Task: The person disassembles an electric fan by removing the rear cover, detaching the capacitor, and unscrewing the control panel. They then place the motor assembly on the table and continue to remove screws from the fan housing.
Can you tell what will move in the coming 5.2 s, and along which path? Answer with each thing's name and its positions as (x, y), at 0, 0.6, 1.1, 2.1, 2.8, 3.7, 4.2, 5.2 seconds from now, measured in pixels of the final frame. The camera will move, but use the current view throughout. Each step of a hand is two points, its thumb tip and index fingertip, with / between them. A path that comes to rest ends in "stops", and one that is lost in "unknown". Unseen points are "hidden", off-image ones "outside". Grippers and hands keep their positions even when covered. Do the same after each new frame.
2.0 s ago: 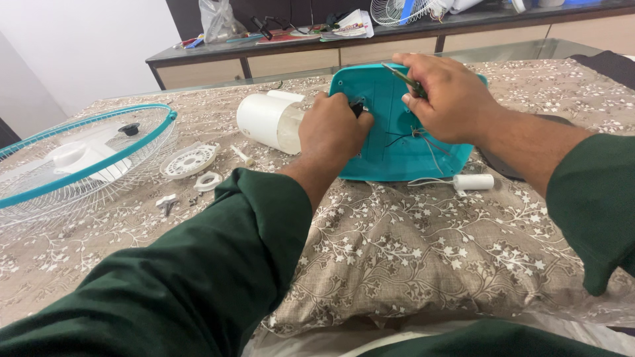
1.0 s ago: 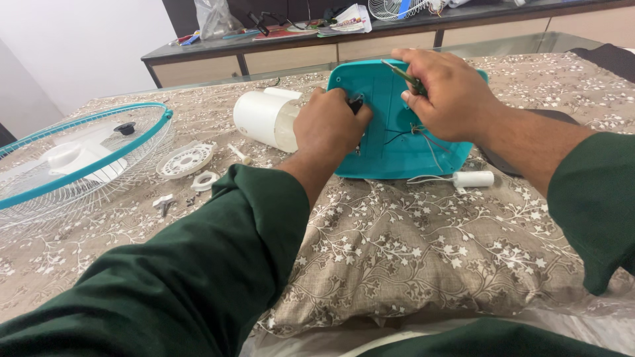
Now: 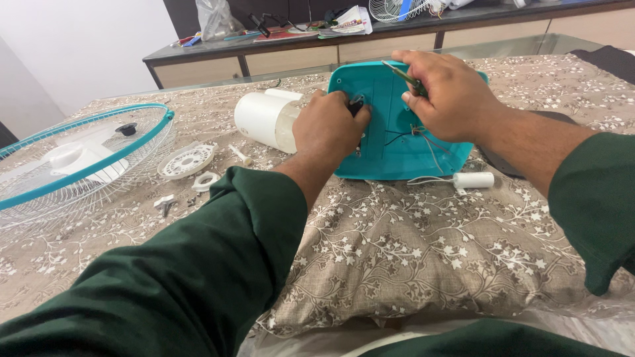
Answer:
teal fan base with stand and motor: (401, 125) (401, 125) (402, 127) (399, 126) (399, 127) (410, 115) (409, 118) (411, 121)
green screwdriver: (407, 77) (407, 77) (408, 79) (405, 80) (399, 85) (398, 164) (403, 151) (364, 190)
black switch control panel: (355, 107) (355, 107) (358, 109) (355, 112) (359, 112) (364, 123) stops
left hand: (367, 110)/(348, 114) (367, 109)/(348, 114) (368, 110)/(349, 116) (366, 114)/(346, 113) (370, 122)/(350, 109) (370, 148)/(349, 129) (354, 157)/(349, 134) (353, 164)/(350, 138)
right hand: (408, 98)/(398, 55) (408, 96)/(396, 54) (408, 98)/(398, 57) (409, 98)/(400, 64) (403, 104)/(408, 90) (405, 171)/(414, 161) (392, 167)/(414, 157) (364, 184)/(356, 188)

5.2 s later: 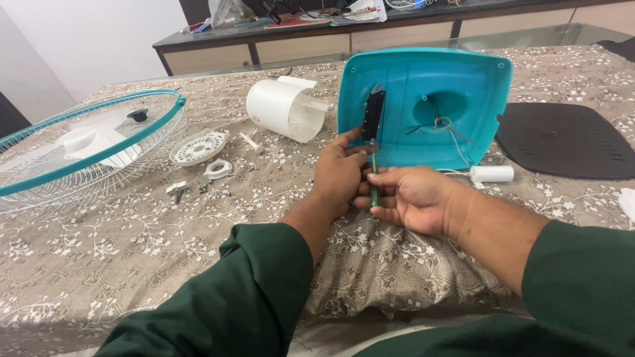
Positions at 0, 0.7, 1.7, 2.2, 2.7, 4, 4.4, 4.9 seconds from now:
green screwdriver: (374, 180) (373, 176) (378, 180) (376, 177) (370, 173) (454, 60) (430, 37) (425, 41)
left hand: (363, 154)/(360, 127) (366, 153)/(360, 127) (380, 145)/(366, 125) (378, 141)/(365, 123) (371, 144)/(364, 125) (376, 144)/(364, 145) (373, 140)/(366, 142) (372, 136)/(364, 148)
right hand: (375, 174)/(366, 178) (378, 178)/(365, 175) (372, 162)/(369, 174) (378, 163)/(372, 172) (380, 168)/(370, 173) (432, 67)/(431, 74) (424, 65)/(421, 50) (420, 71)/(416, 50)

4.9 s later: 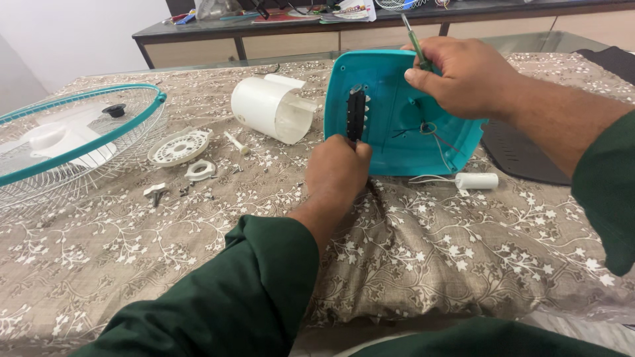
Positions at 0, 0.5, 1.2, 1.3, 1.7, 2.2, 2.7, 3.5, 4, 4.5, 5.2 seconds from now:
green screwdriver: (417, 47) (417, 49) (420, 46) (421, 52) (422, 56) (421, 53) (422, 55) (452, 17) (414, 27) (415, 32) (411, 34)
black switch control panel: (355, 115) (357, 117) (358, 111) (360, 116) (359, 116) (359, 114) (364, 116) (362, 113) (362, 113) (362, 113) (365, 99)
left hand: (362, 143)/(353, 154) (369, 150)/(353, 160) (364, 143)/(355, 153) (367, 143)/(360, 157) (367, 145)/(362, 160) (364, 142)/(369, 155) (358, 143)/(369, 147) outside/(297, 10) (188, 87)/(195, 97) (228, 165)/(212, 175) (375, 116)/(354, 95)
right hand: (411, 77)/(407, 55) (416, 79)/(424, 69) (418, 81)/(428, 73) (419, 80)/(429, 74) (419, 84)/(429, 73) (419, 81)/(430, 72) (418, 84)/(424, 71) outside/(414, 19) (396, 13)/(393, 28) (399, 20)/(394, 34) (392, 24)/(390, 38)

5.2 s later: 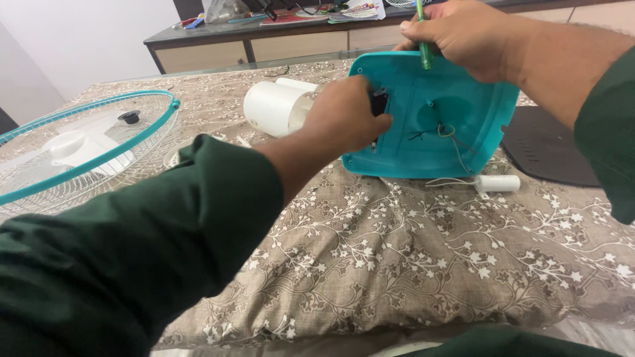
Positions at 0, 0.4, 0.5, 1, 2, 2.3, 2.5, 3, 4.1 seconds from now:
black switch control panel: (378, 105) (380, 106) (383, 108) (274, 84) (243, 173) stops
white cylindrical capacitor with wires: (497, 183) (497, 183) (497, 183) (497, 183) (497, 183) (497, 183) (497, 183) (497, 183) (487, 194)
left hand: (388, 121)/(367, 101) (388, 120)/(374, 91) (392, 120)/(377, 94) (284, 90)/(272, 79) (253, 149)/(234, 141) (282, 152)/(268, 141) (298, 147)/(285, 136) (355, 166)/(348, 160) (454, 198)/(453, 192)

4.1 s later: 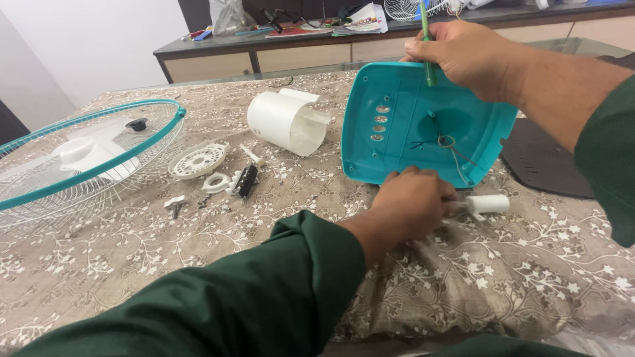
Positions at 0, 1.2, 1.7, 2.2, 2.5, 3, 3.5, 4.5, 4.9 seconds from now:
teal fan base with stand and motor: (426, 125) (426, 128) (427, 126) (437, 126) (464, 118) (485, 122) (477, 126) (494, 134) (512, 116)
green screwdriver: (428, 45) (427, 50) (427, 48) (493, 23) (596, 51) (593, 122) (580, 122) (596, 51) (605, 14)
white cylindrical capacitor with wires: (487, 204) (265, 160) stops
left hand: (455, 208)/(454, 202) (263, 161)/(257, 160) (345, 154)/(330, 140) (364, 125)/(361, 136) (393, 117)/(388, 124) (412, 131)/(408, 138) (411, 171)/(400, 168) (439, 61)/(462, 87) (416, 76)/(437, 101)
right hand: (410, 47)/(408, 59) (407, 54)/(410, 61) (409, 53)/(409, 62) (472, 25)/(474, 35) (571, 56)/(569, 59) (558, 121)/(547, 121) (555, 119)/(541, 124) (498, 37)/(483, 67) (525, 41)/(530, 52)

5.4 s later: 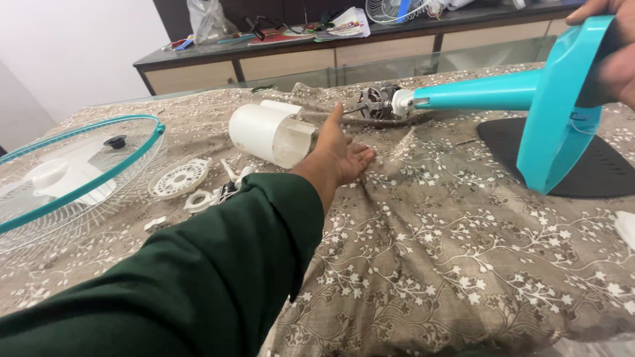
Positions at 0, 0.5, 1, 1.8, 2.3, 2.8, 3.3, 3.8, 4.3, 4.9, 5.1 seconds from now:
teal fan base with stand and motor: (551, 102) (606, 71) (623, 65) (548, 151) (516, 154) (501, 155) (501, 155) (507, 117) stops
green screwdriver: hidden hidden hidden (630, 41) (537, 96) (460, 141) (396, 178) (414, 123) (393, 108) stops
left hand: (338, 105)/(352, 140) (340, 95)/(353, 124) (358, 115)/(368, 121) (324, 190)/(329, 207) (331, 230)/(309, 251) (387, 148)/(384, 143) (379, 153)/(375, 147) (383, 154)/(383, 168) (387, 169)/(370, 156) (386, 174)/(367, 160) (386, 173)/(366, 160)
right hand: (553, 31)/(547, 54) (608, 25)/(575, 51) (614, 31)/(582, 46) (563, 63)/(550, 59) (468, 91)/(463, 78) (428, 133)/(422, 122) (399, 193)/(386, 176) (416, 127)/(407, 121) (390, 110)/(388, 107) stops

